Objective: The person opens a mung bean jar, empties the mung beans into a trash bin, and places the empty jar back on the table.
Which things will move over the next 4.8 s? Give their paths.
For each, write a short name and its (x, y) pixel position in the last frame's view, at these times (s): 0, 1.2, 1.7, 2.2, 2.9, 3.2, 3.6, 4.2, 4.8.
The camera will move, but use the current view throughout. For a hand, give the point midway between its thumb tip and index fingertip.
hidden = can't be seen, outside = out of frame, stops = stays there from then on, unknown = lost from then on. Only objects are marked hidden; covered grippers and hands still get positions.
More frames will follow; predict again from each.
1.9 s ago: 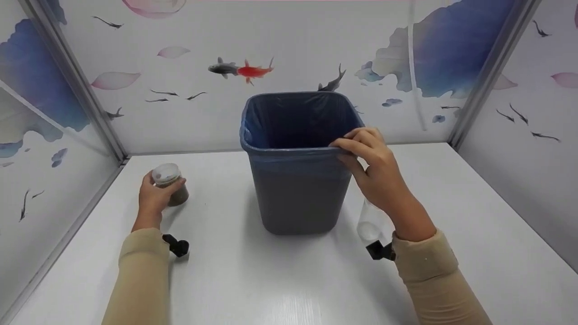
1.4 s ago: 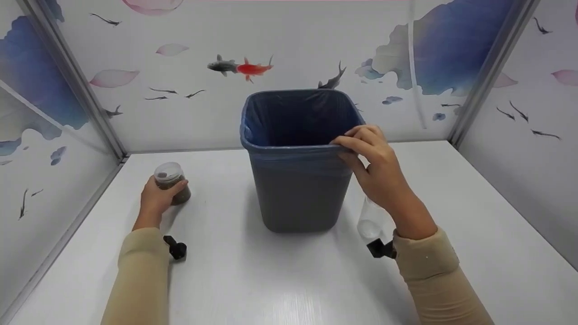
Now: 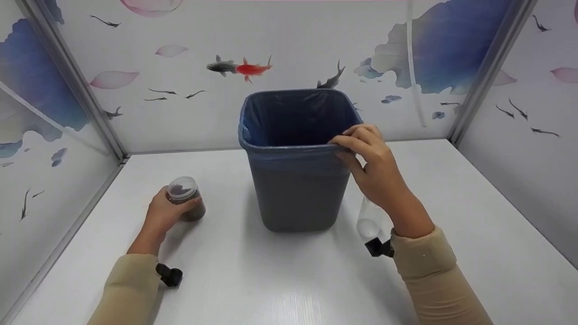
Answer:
clear lidded jar of mung beans: (187, 200) (251, 228) (271, 237) (298, 248) (305, 252) stops
left hand: (195, 193) (262, 222) (284, 232) (310, 243) (317, 249) stops
right hand: (338, 149) (336, 148) (321, 186) (309, 227) (299, 240) stops

